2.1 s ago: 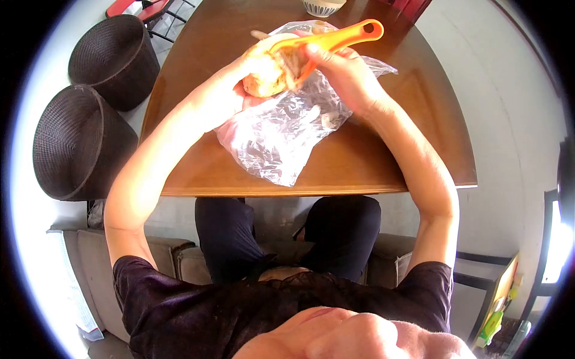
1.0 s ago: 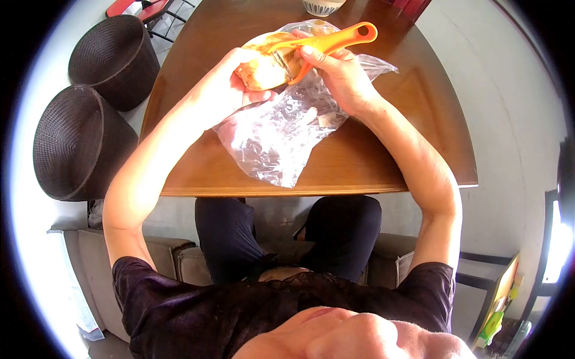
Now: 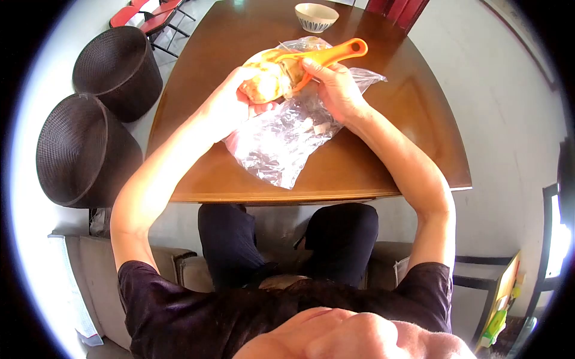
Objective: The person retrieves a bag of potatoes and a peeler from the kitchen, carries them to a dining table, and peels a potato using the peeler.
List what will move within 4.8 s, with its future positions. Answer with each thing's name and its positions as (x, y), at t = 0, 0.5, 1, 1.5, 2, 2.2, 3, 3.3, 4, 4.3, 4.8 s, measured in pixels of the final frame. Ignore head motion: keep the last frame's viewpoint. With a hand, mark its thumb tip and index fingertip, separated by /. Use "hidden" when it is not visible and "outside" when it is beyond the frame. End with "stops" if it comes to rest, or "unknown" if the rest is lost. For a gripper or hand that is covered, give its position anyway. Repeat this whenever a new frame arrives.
large yellow potato: (269, 76) (271, 72) (271, 74) (276, 80) (284, 77) (281, 78) (294, 87) (285, 87) (285, 88) (280, 88) (280, 89)
orange peeler: (318, 58) (320, 55) (335, 51) (328, 52) (334, 57) (339, 47) (323, 69) (323, 69) (327, 68) (406, 37) (410, 64)
black smartphone: hidden hidden hidden hidden hidden hidden (374, 80) (374, 80) (374, 80) (374, 80) (366, 63)
left hand: (255, 71)/(273, 74) (252, 64)/(274, 71) (253, 68)/(273, 72) (265, 80)/(273, 68) (261, 76)/(276, 67) (261, 78)/(275, 66) (270, 113)/(286, 67) (270, 113)/(283, 67) (270, 113)/(282, 69) stops
right hand: (308, 62)/(299, 57) (307, 58)/(296, 53) (324, 48)/(313, 47) (316, 53)/(305, 49) (330, 52)/(318, 51) (332, 45)/(317, 43) (316, 70)/(316, 62) (315, 67)/(307, 56) (317, 68)/(308, 55) (393, 34)/(382, 35) (402, 62)/(394, 68)

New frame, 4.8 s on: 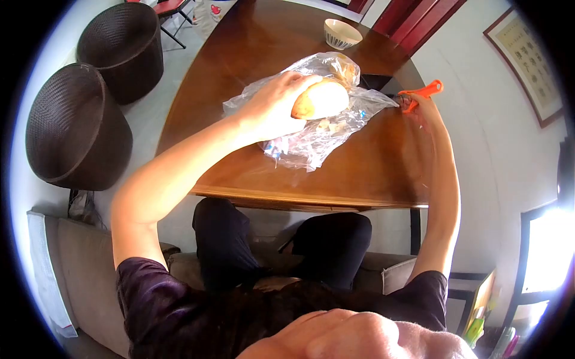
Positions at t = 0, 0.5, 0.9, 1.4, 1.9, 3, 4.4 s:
orange peeler: (419, 94) (416, 50) (378, 67) (376, 74) (371, 78) (372, 75) (363, 85)
black smartphone: (381, 86) (382, 72) (387, 62) (387, 62) (387, 62) hidden hidden
left hand: (300, 119)/(320, 80) (300, 118)/(320, 80) (302, 118)/(322, 80) (303, 116)/(326, 78) (302, 116)/(325, 78) (312, 70)/(310, 40) (315, 122)/(310, 86)
right hand: (413, 91)/(404, 95) (406, 46)/(398, 46) (372, 60)/(359, 65) (368, 69)/(358, 77) (362, 74)/(353, 82) (364, 71)/(352, 73) (358, 79)/(345, 78)

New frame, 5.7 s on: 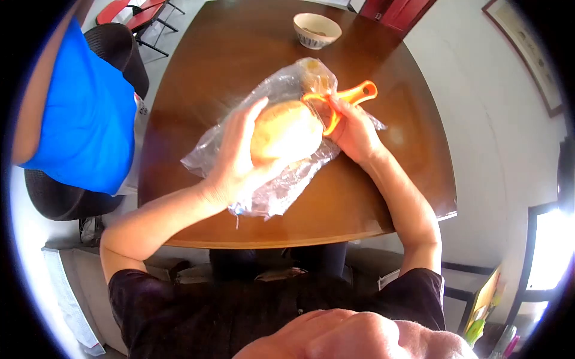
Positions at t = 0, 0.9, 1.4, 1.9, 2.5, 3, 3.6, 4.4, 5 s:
large yellow potato: (287, 132) (286, 148) (289, 144) (286, 130) (288, 138) stops
orange peeler: (340, 101) (315, 113) (345, 94) (348, 100) (346, 94) (353, 92) (339, 99) (346, 91) (340, 95)
left hand: (284, 160)/(266, 102) (294, 164)/(273, 111) (290, 161)/(275, 114) (288, 154)/(273, 104) (290, 163)/(274, 113) stops
right hand: (336, 95)/(311, 97) (296, 120)/(291, 106) (339, 91)/(323, 91) (333, 100)/(319, 97) (333, 95)/(320, 92) (340, 91)/(330, 94) (324, 101)/(315, 99) (334, 92)/(321, 90) (331, 92)/(316, 92)

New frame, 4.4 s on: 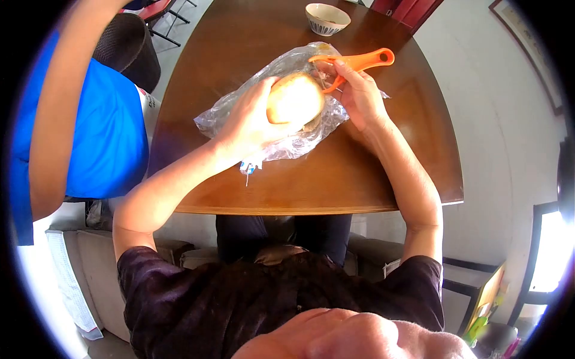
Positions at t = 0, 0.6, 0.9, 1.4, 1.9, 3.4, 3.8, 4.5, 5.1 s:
orange peeler: (350, 64) (345, 68) (350, 64) (347, 65) (348, 62) (348, 61) (331, 64) (352, 61) (361, 59)
left hand: (298, 126)/(281, 81) (300, 127)/(279, 80) (296, 125)/(278, 78) (294, 125)/(278, 80) (291, 119)/(281, 68) (297, 122)/(285, 75) (297, 122)/(288, 75) (297, 124)/(289, 86) (274, 83)/(273, 82)
right hand: (339, 63)/(327, 63) (337, 65)/(323, 66) (340, 63)/(326, 63) (337, 67)/(325, 68) (332, 66)/(321, 62) (338, 59)/(324, 59) (319, 65)/(304, 64) (333, 66)/(327, 60) (349, 56)/(340, 58)

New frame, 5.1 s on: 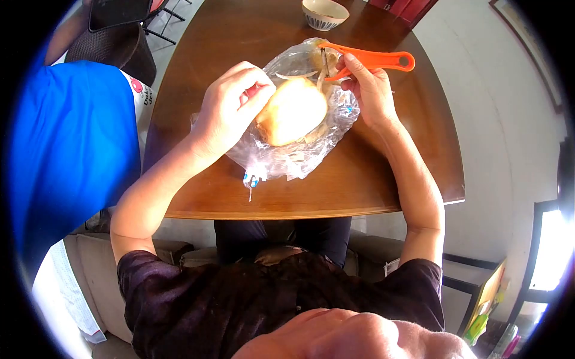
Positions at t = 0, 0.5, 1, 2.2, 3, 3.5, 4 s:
large yellow potato: (292, 111) (296, 107) (291, 102) (279, 96) (291, 98) (289, 98) (287, 104)
orange peeler: (364, 60) (369, 60) (358, 60) (349, 70) (351, 65) (354, 74) (341, 79)
left hand: (270, 90)/(269, 89) (296, 134)/(289, 77) (270, 126)/(287, 72) (286, 117)/(275, 70) (294, 126)/(291, 71) (296, 126)/(290, 73) (294, 137)/(290, 73)
right hand: (350, 57)/(341, 59) (347, 57)/(343, 56) (346, 60)/(335, 63) (337, 73)/(325, 77) (341, 65)/(323, 66) (349, 76)/(324, 73) (335, 83)/(311, 78)

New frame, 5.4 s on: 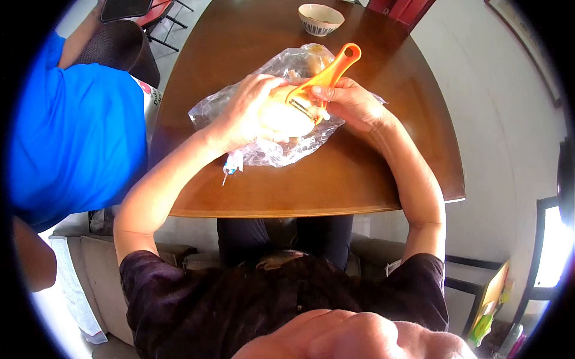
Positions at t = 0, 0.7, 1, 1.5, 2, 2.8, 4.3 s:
large yellow potato: (287, 111) (288, 113) (286, 110) (281, 115) (276, 105) (282, 99) (281, 97)
orange peeler: (326, 79) (330, 70) (335, 70) (331, 72) (331, 72) (334, 68) (336, 60)
left hand: (283, 140)/(287, 82) (284, 142)/(282, 66) (283, 135)/(277, 67) (270, 134)/(276, 98) (264, 126)/(265, 84) (278, 127)/(268, 86) (283, 124)/(269, 81)
right hand: (315, 85)/(304, 86) (317, 79)/(306, 83) (325, 73)/(315, 77) (322, 76)/(309, 82) (321, 75)/(309, 79) (326, 69)/(315, 70) (327, 58)/(315, 58)

